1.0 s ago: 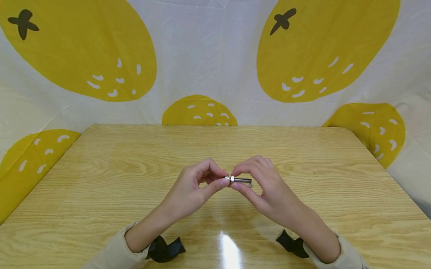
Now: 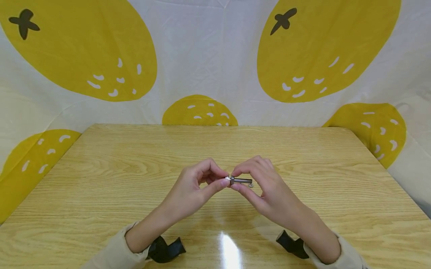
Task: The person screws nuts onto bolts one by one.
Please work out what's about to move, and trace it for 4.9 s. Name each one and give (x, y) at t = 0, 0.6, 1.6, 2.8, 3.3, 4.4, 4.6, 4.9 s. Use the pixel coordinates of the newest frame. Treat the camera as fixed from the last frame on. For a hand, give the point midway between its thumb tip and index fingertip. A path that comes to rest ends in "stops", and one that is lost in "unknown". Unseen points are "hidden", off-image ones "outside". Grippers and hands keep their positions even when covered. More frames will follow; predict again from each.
silver hex bolt: (239, 181) (239, 181) (240, 180) (240, 181) (240, 181) (229, 181) (240, 182) (240, 182)

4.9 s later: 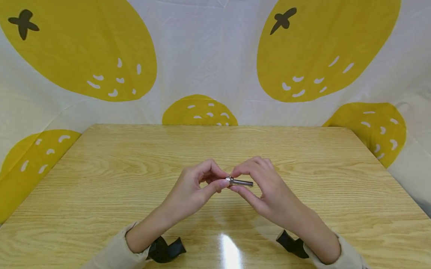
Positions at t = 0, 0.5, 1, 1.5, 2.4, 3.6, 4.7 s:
silver hex bolt: (240, 182) (243, 183) (239, 182) (239, 181) (203, 163) hidden hidden
left hand: (228, 184) (229, 185) (228, 184) (228, 183) (196, 166) (208, 177) (210, 188)
right hand: (230, 185) (231, 186) (230, 185) (230, 182) (236, 171) unknown

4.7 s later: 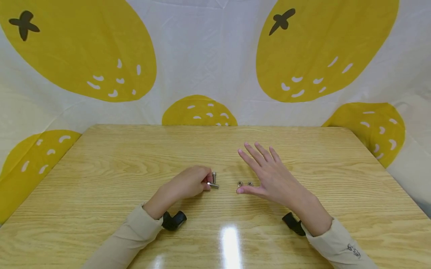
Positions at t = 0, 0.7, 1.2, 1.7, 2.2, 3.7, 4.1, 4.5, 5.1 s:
silver hex bolt: (213, 185) (219, 169) (222, 168) (223, 165) (224, 165) stops
silver hex nut: (240, 185) (240, 185) (240, 185) (240, 185) hidden (236, 163) stops
left hand: (210, 188) (215, 174) (217, 173) (219, 171) (220, 170) stops
right hand: (238, 171) (244, 163) (248, 181) (239, 187) (239, 186) (238, 164) stops

